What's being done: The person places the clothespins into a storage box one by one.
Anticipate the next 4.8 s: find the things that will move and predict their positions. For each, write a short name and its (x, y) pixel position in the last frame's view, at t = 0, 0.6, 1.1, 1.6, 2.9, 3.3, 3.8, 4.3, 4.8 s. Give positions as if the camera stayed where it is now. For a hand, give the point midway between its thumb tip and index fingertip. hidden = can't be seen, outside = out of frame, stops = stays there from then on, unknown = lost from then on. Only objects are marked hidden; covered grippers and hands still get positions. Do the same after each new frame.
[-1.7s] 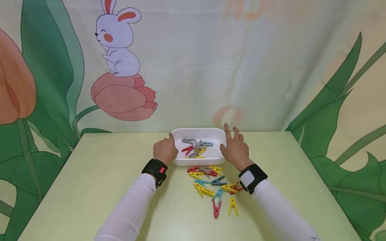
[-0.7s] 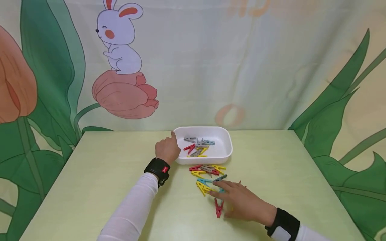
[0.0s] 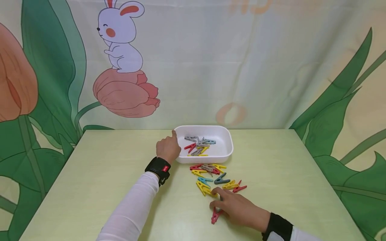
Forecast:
red clothespin: (215, 216) (213, 213) (210, 190) (211, 147) (204, 134) (202, 139) stops
right hand: (208, 202) (208, 200) (207, 181) (208, 146) (201, 134) (199, 134) (196, 134) (197, 144) (197, 167)

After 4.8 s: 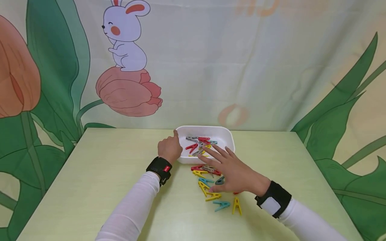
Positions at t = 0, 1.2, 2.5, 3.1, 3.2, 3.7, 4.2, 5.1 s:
yellow clothespin: (213, 196) (213, 195) (214, 194) (215, 184) (215, 182) (210, 157) (202, 137) (195, 149)
light blue clothespin: (222, 205) (222, 205) (218, 202) (212, 198) stops
right hand: (199, 168) (206, 197) (209, 192) (208, 181) (208, 178) (202, 155) (194, 137) (194, 133)

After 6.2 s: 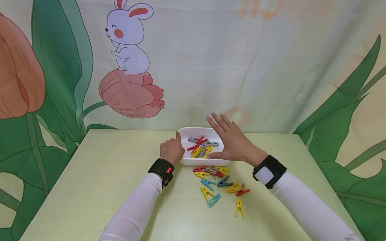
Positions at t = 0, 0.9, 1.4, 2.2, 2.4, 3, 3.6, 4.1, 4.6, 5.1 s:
light blue clothespin: (214, 200) (214, 200) (214, 200) (215, 208) (214, 212) (211, 185) (215, 146) (211, 140) (209, 139) (207, 141)

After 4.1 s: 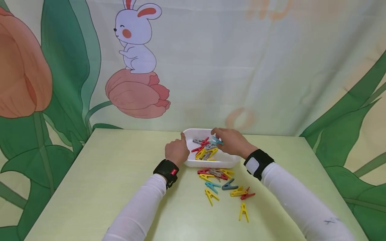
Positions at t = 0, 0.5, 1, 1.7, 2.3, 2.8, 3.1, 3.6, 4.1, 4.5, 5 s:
light blue clothespin: (217, 141) (214, 140) (212, 142) (212, 145) (217, 155) stops
yellow clothespin: (244, 212) (244, 212) (244, 212) (244, 212) (244, 212) (244, 212) (244, 212) (244, 212) (243, 215) (242, 219) (242, 220)
right hand: (207, 139) (205, 138) (204, 140) (206, 141) (209, 147) (218, 152) (226, 176) (234, 201) (232, 211) (229, 212) (230, 218)

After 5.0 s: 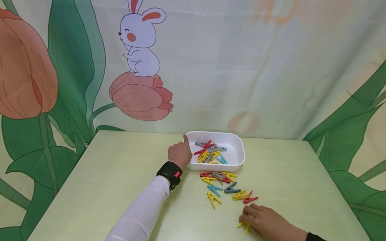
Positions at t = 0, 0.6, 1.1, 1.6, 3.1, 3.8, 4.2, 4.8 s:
yellow clothespin: (244, 225) (245, 222) (251, 184) (244, 153) (218, 145) (218, 155) stops
right hand: (232, 223) (234, 213) (241, 178) (235, 151) (212, 143) (209, 135) (210, 143) (202, 173)

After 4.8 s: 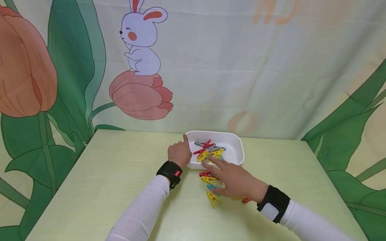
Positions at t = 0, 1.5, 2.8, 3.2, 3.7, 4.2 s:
yellow clothespin: (213, 199) (213, 192) hidden hidden (220, 166) (222, 151)
light blue clothespin: (213, 187) hidden (216, 173) (222, 178) (221, 173) (221, 173)
right hand: (202, 172) (205, 197) (214, 179) (214, 175) (218, 163) (219, 153)

